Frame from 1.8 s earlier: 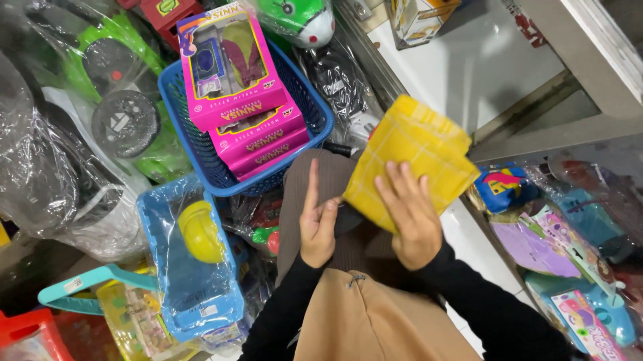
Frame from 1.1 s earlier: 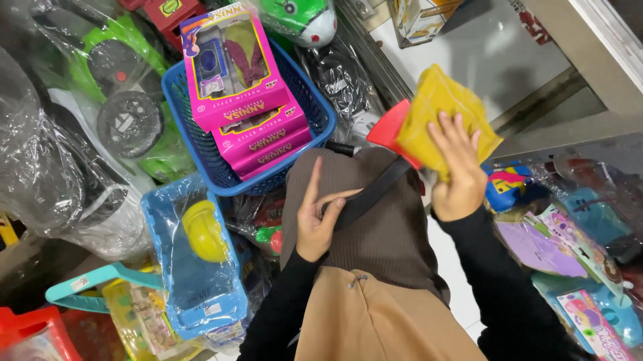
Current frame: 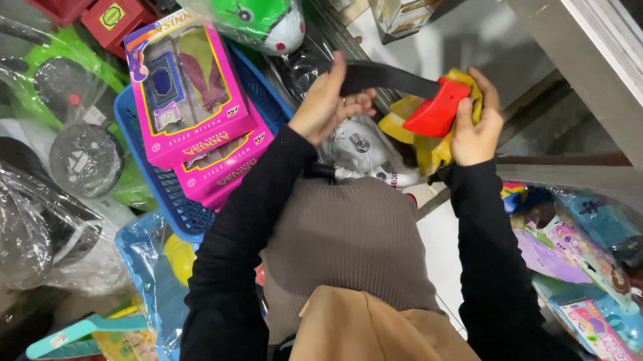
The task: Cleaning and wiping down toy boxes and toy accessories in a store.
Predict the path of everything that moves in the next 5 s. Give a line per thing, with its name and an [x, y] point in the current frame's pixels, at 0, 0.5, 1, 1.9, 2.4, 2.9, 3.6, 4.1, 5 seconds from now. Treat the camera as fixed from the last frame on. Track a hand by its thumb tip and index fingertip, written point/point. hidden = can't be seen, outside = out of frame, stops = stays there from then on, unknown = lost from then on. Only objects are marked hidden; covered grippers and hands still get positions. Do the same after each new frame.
yellow cleaning cloth: [432, 135] [412, 87] [430, 31] [432, 46] [423, 53] [400, 74] [258, 81] [272, 108] [454, 231]
red and black toy axe: [414, 90] [418, 5] outside outside outside outside stops
pink Annisa doll box: [187, 85] [187, 85] [187, 85] [187, 85] [187, 85] [187, 85] [187, 95] [184, 100] [339, 224]
yellow and white construction toy box: [404, 14] [404, 14] outside outside [412, 0] stops
left hand: [329, 54]/[364, 77] outside outside outside outside [350, 36]/[337, 27] [174, 121]/[142, 114] [156, 143]/[149, 125] [289, 286]/[267, 252]
right hand: [466, 98]/[471, 71] [445, 23]/[442, 21] outside outside outside [406, 44]/[410, 36] [254, 66]/[256, 57] [261, 97]/[255, 97] [457, 261]/[463, 234]

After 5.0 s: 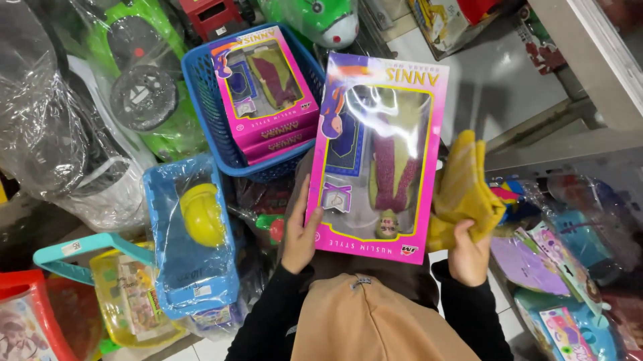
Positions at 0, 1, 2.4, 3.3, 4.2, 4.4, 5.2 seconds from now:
yellow cleaning cloth: [465, 193] [474, 97] [472, 207] [472, 159] [480, 168] [470, 215] [465, 207]
pink Annisa doll box: [377, 160] [384, 169] [365, 167] [365, 188] stops
left hand: [322, 209]/[309, 177] [333, 219]/[314, 183] [284, 212]/[265, 183] [293, 207]/[269, 173] stops
right hand: [464, 216]/[472, 198] [465, 138]/[447, 136] [465, 215]/[464, 202] [462, 200]/[474, 154] [473, 179]/[484, 147] [458, 209]/[467, 172] [463, 207]/[463, 185]

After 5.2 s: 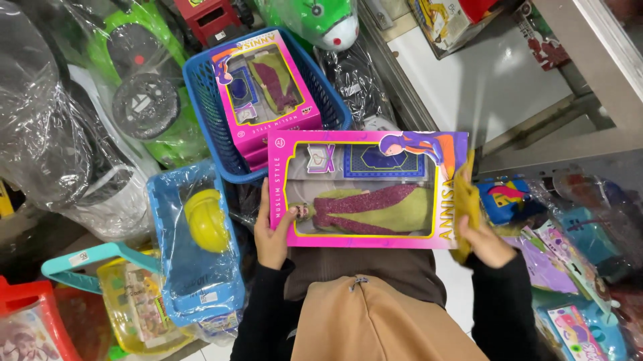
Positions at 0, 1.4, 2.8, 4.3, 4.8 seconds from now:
yellow cleaning cloth: [466, 206] [465, 198] [479, 153] [473, 164] [465, 190]
right hand: [464, 206]/[464, 184] [456, 223]/[459, 178] [463, 186]/[478, 142] [458, 193]/[467, 149] [452, 210]/[463, 166]

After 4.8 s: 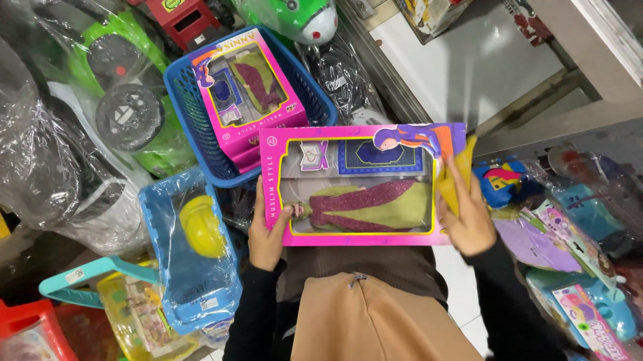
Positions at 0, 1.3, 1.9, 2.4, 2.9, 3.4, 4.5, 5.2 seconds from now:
yellow cleaning cloth: [455, 178] [468, 128] [458, 116] [467, 123] [486, 168] [449, 30] [477, 71] [465, 108]
pink Annisa doll box: [362, 185] [363, 183] [360, 182] [364, 188] [365, 161] [384, 150] [389, 155] [392, 150]
left hand: [289, 207]/[262, 177] [292, 206]/[264, 175] [290, 208]/[262, 178] [291, 211]/[265, 180] [303, 217]/[261, 187] [327, 208]/[311, 165] [336, 218]/[318, 178] [336, 213]/[317, 173]
right hand: [444, 199]/[451, 154] [456, 168]/[464, 126] [450, 158]/[458, 113] [458, 164]/[467, 118] [461, 181]/[485, 150] [454, 59]/[458, 27] [454, 111]/[469, 76] [445, 136]/[470, 93]

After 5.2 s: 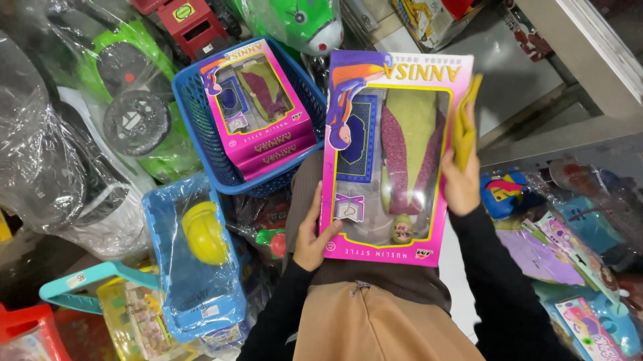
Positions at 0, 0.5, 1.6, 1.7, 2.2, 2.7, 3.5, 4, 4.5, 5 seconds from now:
yellow cleaning cloth: [465, 120] [452, 133] [435, 198] [438, 202] [437, 211] [443, 203] [451, 166] [455, 144] [447, 135] [444, 146]
pink Annisa doll box: [394, 160] [376, 149] [359, 147] [363, 151] [353, 143] [364, 152] [380, 171] [387, 174] [378, 166] [377, 167]
left hand: [340, 223]/[321, 183] [331, 218]/[309, 181] [325, 222]/[302, 187] [327, 225]/[305, 188] [320, 222]/[295, 184] [323, 232]/[300, 190] [331, 235]/[312, 199] stops
right hand: [446, 148]/[470, 106] [440, 169]/[455, 126] [424, 237]/[435, 187] [428, 240]/[439, 192] [427, 250]/[440, 202] [429, 233]/[446, 189] [441, 190]/[463, 149] [438, 171]/[461, 127] [433, 165]/[452, 121] [429, 171]/[448, 127]

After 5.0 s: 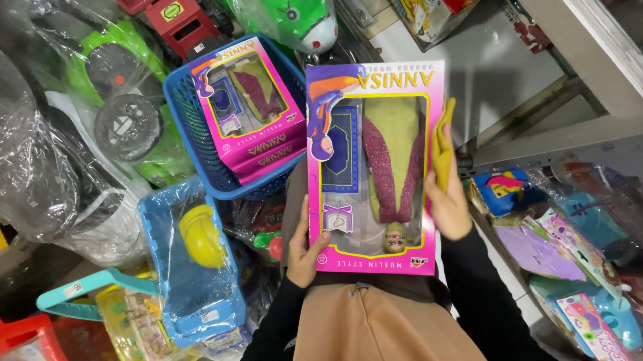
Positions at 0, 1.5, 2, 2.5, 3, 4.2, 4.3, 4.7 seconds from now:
yellow cleaning cloth: [442, 145] [439, 163] [428, 194] [427, 220] [428, 201] [473, 142] [468, 127] [458, 107]
pink Annisa doll box: [374, 168] [362, 155] [356, 152] [347, 144] [358, 150] [378, 187] [378, 183] [366, 197]
left hand: [329, 235]/[307, 197] [322, 226]/[300, 190] [317, 225]/[294, 190] [317, 223]/[294, 190] [318, 225]/[297, 192] [251, 205]/[262, 170] [276, 217]/[274, 178] [291, 222]/[260, 186]
right hand: [428, 171]/[446, 127] [429, 205]/[436, 160] [421, 240]/[419, 194] [421, 264]/[423, 218] [420, 246]/[423, 195] [484, 167]/[477, 141] [477, 156]/[468, 129] [467, 145]/[470, 122]

